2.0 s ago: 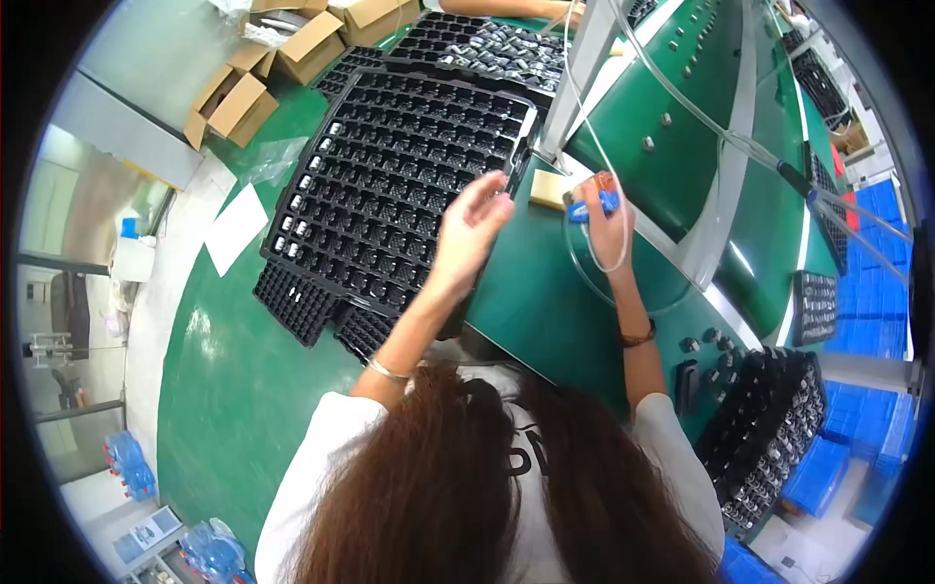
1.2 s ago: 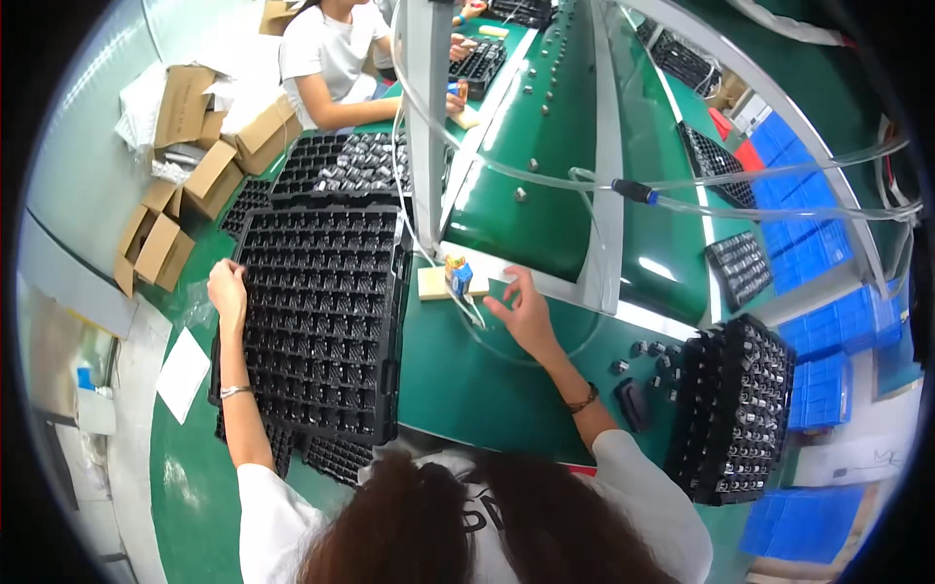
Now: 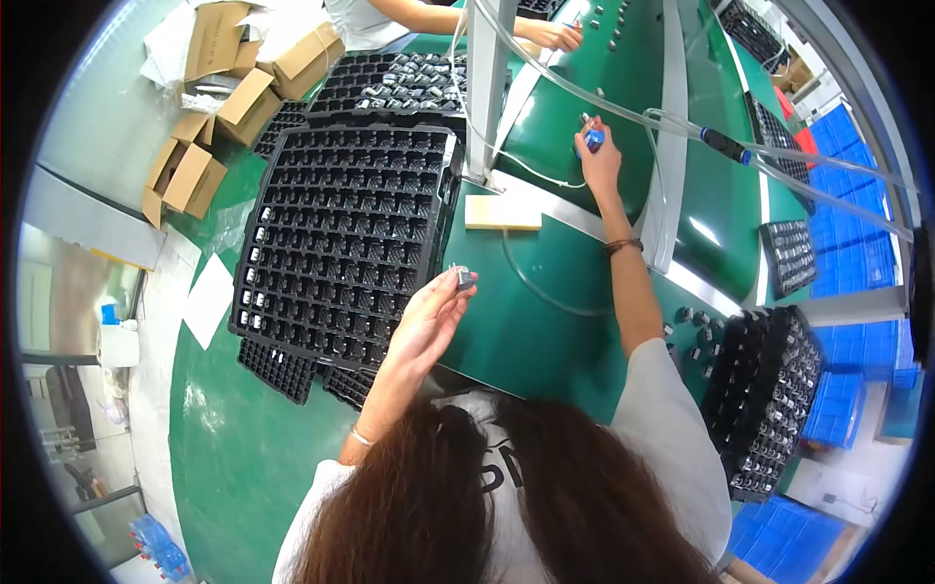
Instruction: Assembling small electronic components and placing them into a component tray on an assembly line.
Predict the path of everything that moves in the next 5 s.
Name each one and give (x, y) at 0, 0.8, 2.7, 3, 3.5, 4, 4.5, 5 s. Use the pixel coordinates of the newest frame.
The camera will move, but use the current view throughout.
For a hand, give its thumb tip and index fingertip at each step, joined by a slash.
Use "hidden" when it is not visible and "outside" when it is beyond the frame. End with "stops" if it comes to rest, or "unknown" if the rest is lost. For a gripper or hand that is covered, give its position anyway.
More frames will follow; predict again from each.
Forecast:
blue and orange corded tool: (593, 139) (517, 251) (504, 203) stops
small gray electronic component: (465, 277) (486, 258) hidden hidden hidden hidden (568, 220) hidden
small gray electronic component: (264, 213) (264, 213) (264, 213) (264, 213) (264, 213) (257, 220) (264, 204) (428, 267)
left hand: (448, 276)/(464, 273) (489, 257)/(489, 238) (129, 437)/(77, 378) (165, 462)/(122, 399) (117, 389)/(133, 341) (265, 223)/(258, 219) (254, 203)/(259, 206) (408, 264)/(427, 249)
right hand: (578, 135)/(593, 130) (520, 230)/(507, 222) (617, 274)/(625, 237) outside (704, 411)/(734, 359) (592, 221)/(585, 217) (552, 224)/(558, 207) (495, 207)/(519, 188)

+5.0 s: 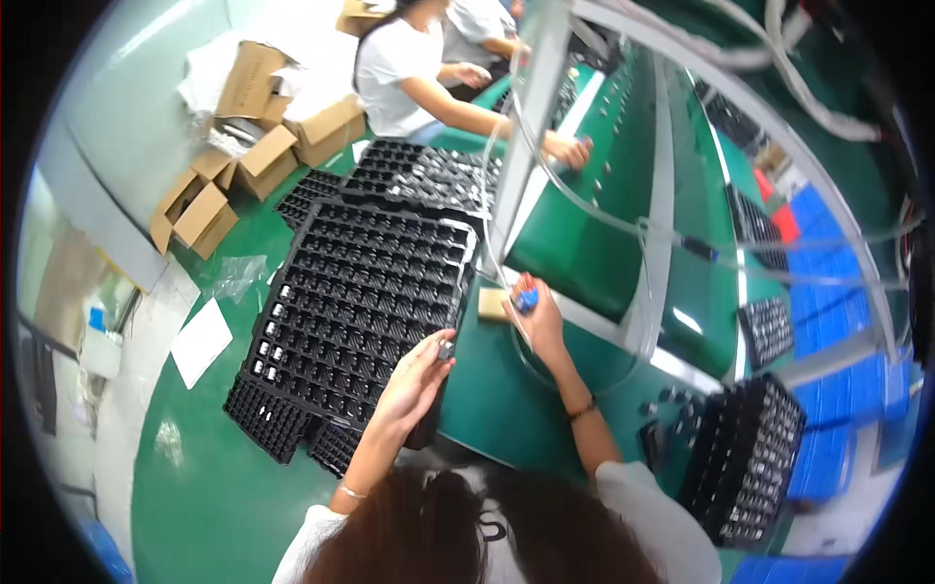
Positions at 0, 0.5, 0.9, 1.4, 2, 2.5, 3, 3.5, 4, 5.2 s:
blue and orange corded tool: (524, 298) (599, 243) (594, 239) (551, 318) (515, 343) (529, 296) (522, 295) (572, 261) (579, 256) (517, 335)
small gray electronic component: (446, 349) (466, 358) (495, 348) (497, 337) (488, 341) hidden hidden hidden hidden (586, 231)
small gray electronic component: (276, 310) (276, 310) (276, 310) (276, 310) (276, 310) (281, 297) (291, 271) (473, 339) (499, 329) (490, 338)
left hand: (433, 344)/(449, 334) (456, 353)/(464, 340) (486, 344)/(495, 338) (485, 340)/(492, 332) (485, 349)/(483, 331) (287, 297)/(277, 292) (280, 268)/(283, 268) (457, 332)/(469, 321) (487, 332)/(494, 323) (488, 344)/(489, 329)
right hand: (505, 302)/(526, 286) (580, 242)/(592, 233) (579, 238)/(594, 231) (555, 300)/(545, 295) (510, 333)/(500, 326) (510, 303)/(533, 284) (547, 329)/(565, 303) (555, 256)/(566, 250) (576, 245)/(577, 242) (514, 322)/(505, 313)

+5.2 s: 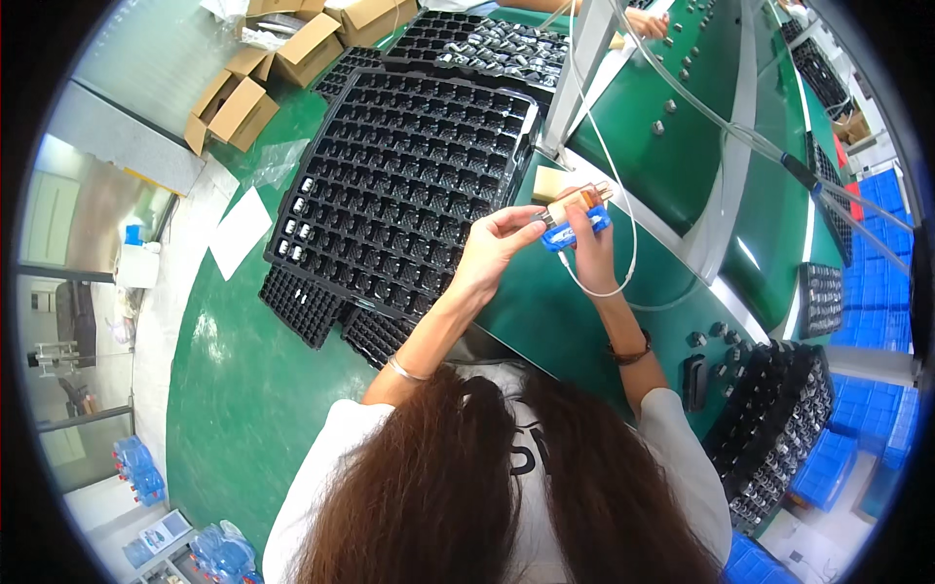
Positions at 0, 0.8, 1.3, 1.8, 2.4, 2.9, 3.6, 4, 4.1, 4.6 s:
blue and orange corded tool: (577, 222) (586, 176) (590, 179) (668, 140) (586, 209) (585, 217) (592, 180) (580, 181) (580, 180) (611, 163)
small gray electronic component: (546, 219) hidden hidden (673, 115) (660, 125) stops
small gray electronic component: (307, 184) (303, 184) (432, 181) (530, 211) (554, 211) (549, 210) hidden hidden hidden hidden
small gray electronic component: (298, 204) (298, 204) (298, 204) (298, 204) (298, 204) (298, 204) (302, 205) (293, 200) (301, 184) (522, 216)
left hand: (543, 228)/(545, 211) (302, 182)/(297, 184) (413, 177)/(432, 176) (525, 210)/(536, 197) (551, 219)/(551, 200) (538, 214)/(541, 198) (313, 200)/(301, 191) (292, 198)/(291, 199) (291, 187)/(296, 186) (508, 210)/(519, 204)
right hand: (575, 206)/(566, 195) (585, 215)/(618, 182) (567, 187)/(593, 166) (653, 134)/(667, 135) (594, 190)/(575, 183) (588, 200)/(575, 192) (577, 174)/(587, 172) (581, 215)/(603, 185) (593, 228)/(611, 197) (591, 157)/(608, 148)

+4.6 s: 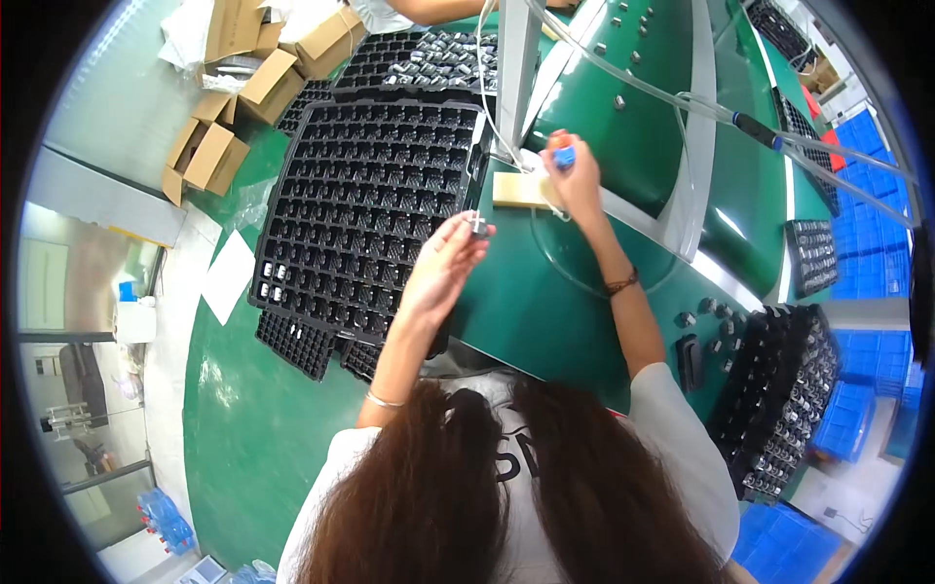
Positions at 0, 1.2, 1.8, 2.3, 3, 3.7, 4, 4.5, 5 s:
blue and orange corded tool: (564, 155) (528, 223) (541, 180) (537, 178) (554, 153) (596, 166) (544, 224) (555, 181) (537, 181)
small gray electronic component: (478, 226) (490, 227) hidden hidden hidden (608, 111) stops
small gray electronic component: (280, 273) (280, 273) (276, 276) (321, 245) (457, 247) (513, 228) (513, 231) hidden hidden
left hand: (461, 225)/(473, 215) (486, 233)/(481, 209) (280, 277)/(274, 277) (305, 241)/(322, 234) (439, 242)/(453, 228) (504, 233)/(514, 222) (509, 236)/(512, 223) (321, 277)/(306, 266) (262, 292)/(260, 291)
right hand: (543, 153)/(559, 140) (519, 213)/(509, 201) (533, 200)/(561, 164) (550, 214)/(569, 182) (537, 153)/(553, 142) (591, 148)/(583, 144) (537, 210)/(526, 203) (535, 177)/(546, 166) (557, 217)/(574, 187)

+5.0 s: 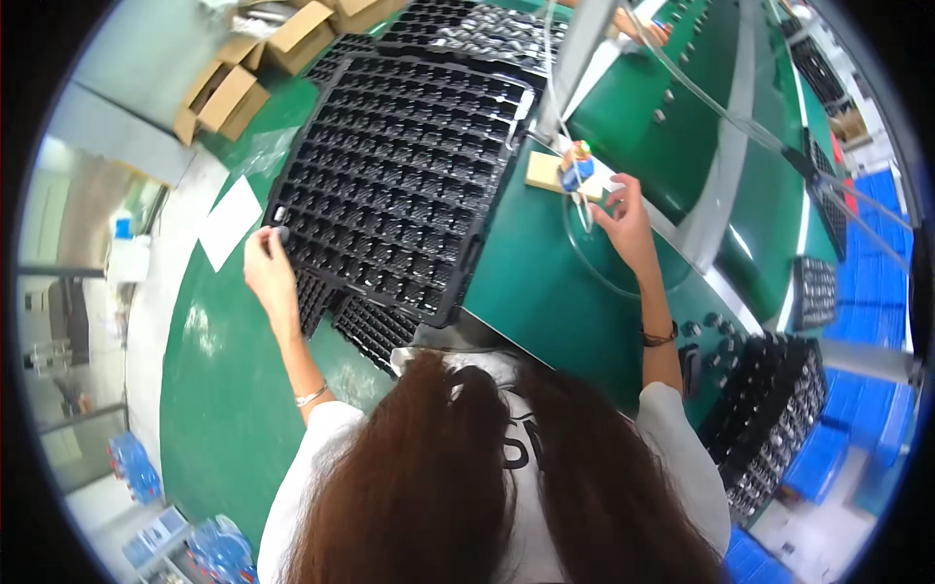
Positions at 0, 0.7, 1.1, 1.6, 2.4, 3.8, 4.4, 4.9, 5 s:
blue and orange corded tool: (577, 168) (630, 134) (670, 130) (578, 214) (600, 165) (662, 134) (576, 188) (600, 165) (594, 169)
small gray electronic component: (280, 234) (502, 230) (536, 219) (547, 210) hidden (658, 114) stops
small gray electronic component: (279, 213) (279, 213) (279, 213) (279, 213) (281, 213) (538, 194) (543, 187) hidden hidden
left hand: (272, 233)/(270, 233) (491, 215)/(515, 212) (529, 213)/(540, 205) (545, 213)/(549, 204) (286, 213)/(278, 210) (521, 198)/(529, 186) (513, 203)/(504, 174) (285, 230)/(275, 222) (286, 231)/(276, 224)
right hand: (591, 206)/(611, 181) (613, 127)/(626, 125) (650, 118)/(664, 118) (584, 193)/(564, 191) (577, 172)/(607, 150) (648, 122)/(659, 119) (574, 172)/(566, 168) (586, 176)/(609, 154) (600, 184)/(622, 160)

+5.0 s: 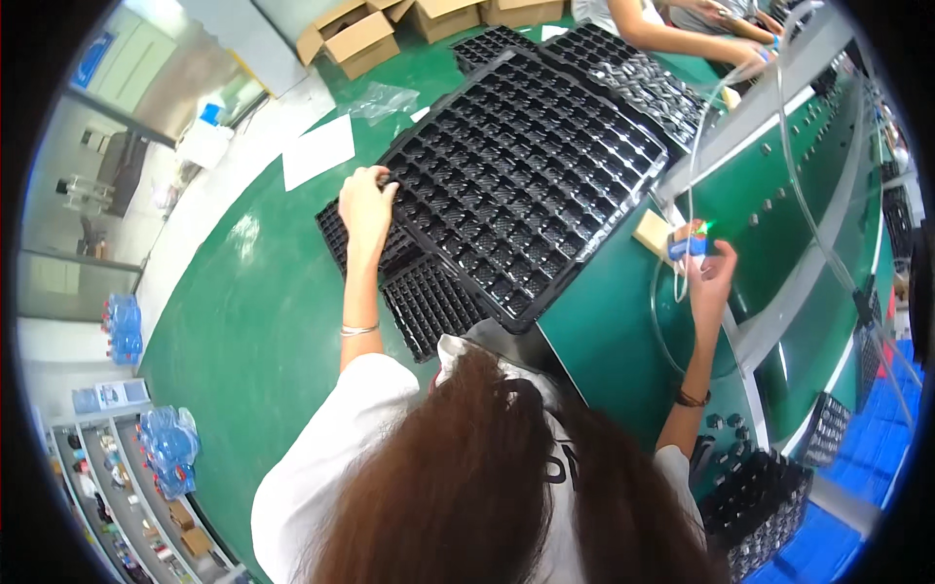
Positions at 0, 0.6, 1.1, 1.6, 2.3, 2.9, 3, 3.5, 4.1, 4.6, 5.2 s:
blue and orange corded tool: (688, 244) (681, 237) (735, 225) (751, 232) (669, 276) (689, 240) stops
black plastic component tray: (522, 178) (522, 178) (522, 178) (522, 178) (522, 178) (515, 181) (510, 181) (463, 211) (298, 315) (418, 308) (433, 285)
small gray electronic component: (383, 178) (405, 157) (620, 269) (645, 258) (646, 262) hidden hidden hidden hidden hidden hidden
left hand: (391, 182)/(383, 172) (383, 153)/(391, 151) (612, 250)/(629, 251) (634, 257)/(641, 252) (638, 263)/(640, 248) (438, 214)/(384, 196) (422, 219)/(367, 208) (336, 233)/(321, 223) (307, 391)/(310, 387) (413, 361)/(420, 359) (424, 358)/(418, 344)
right hand: (688, 259)/(714, 245) (679, 274)/(694, 250) (720, 215)/(732, 215) (747, 222)/(749, 222) (661, 265)/(656, 250) (666, 236)/(690, 230) (669, 245)/(702, 231) (699, 297)/(716, 287) (712, 306)/(719, 296) (714, 297)/(717, 291) (724, 301)/(724, 294)

